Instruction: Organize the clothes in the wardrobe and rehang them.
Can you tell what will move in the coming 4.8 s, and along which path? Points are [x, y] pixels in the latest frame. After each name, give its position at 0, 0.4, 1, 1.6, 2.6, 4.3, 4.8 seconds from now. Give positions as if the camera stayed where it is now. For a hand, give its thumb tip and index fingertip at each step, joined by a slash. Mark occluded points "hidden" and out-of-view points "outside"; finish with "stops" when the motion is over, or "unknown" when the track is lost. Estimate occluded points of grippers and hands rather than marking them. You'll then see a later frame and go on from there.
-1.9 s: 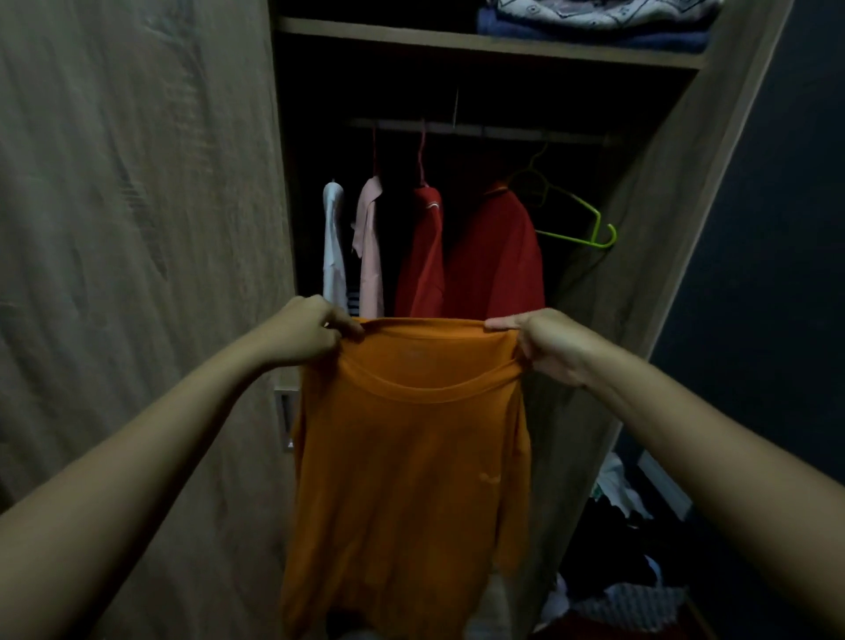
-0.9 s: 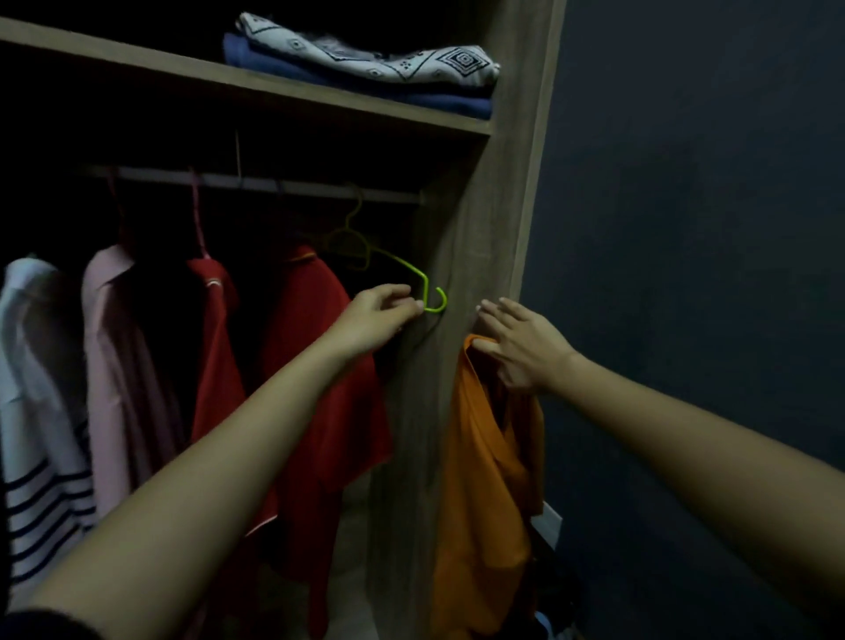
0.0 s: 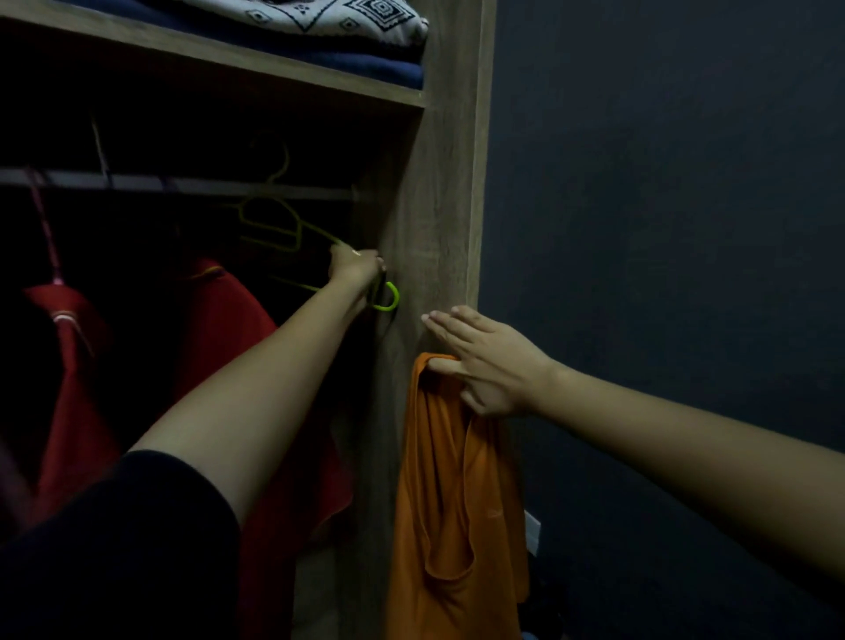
orange T-shirt: [457, 515] [454, 530] [412, 634] outside outside outside hidden
lime green plastic hanger: [284, 235] [254, 257] [37, 433] outside outside outside outside
left hand: [375, 269]/[365, 261] [331, 324]/[328, 286] outside unknown
right hand: [452, 379]/[430, 348] [453, 391]/[421, 353] [411, 446]/[393, 393] [392, 490]/[350, 410] outside/[177, 549] unknown

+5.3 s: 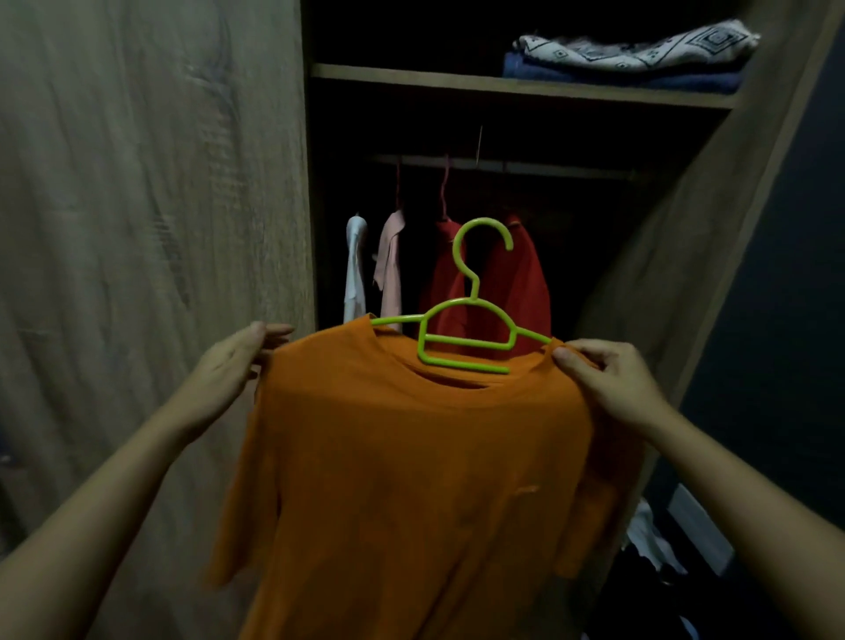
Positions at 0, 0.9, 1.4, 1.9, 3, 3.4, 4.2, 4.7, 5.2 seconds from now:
orange T-shirt: [422, 495] [527, 496] [602, 425] [598, 351] [580, 342] stops
lime green plastic hanger: [467, 335] [595, 320] [617, 279] [609, 221] [568, 212] [563, 219] hidden hidden hidden
wooden sliding wardrobe door: [145, 303] [145, 303] [145, 303] [145, 303] [145, 303] [145, 303] [173, 334] [210, 328] [361, 331]
left hand: [273, 326]/[302, 342] [558, 352]/[546, 355] [571, 271]/[550, 244] [544, 258]/[516, 230] [545, 234]/[517, 217] [478, 259]/[463, 229] [285, 384]/[299, 349] [312, 385]/[342, 353] [437, 400]/[478, 367]
right hand: [559, 352]/[544, 351] [585, 343]/[576, 331] [613, 307]/[606, 298] [608, 236]/[606, 232] [582, 224]/[589, 209] [509, 298]/[513, 267] [298, 488]/[292, 461] [327, 483]/[315, 457] [465, 512]/[443, 473]

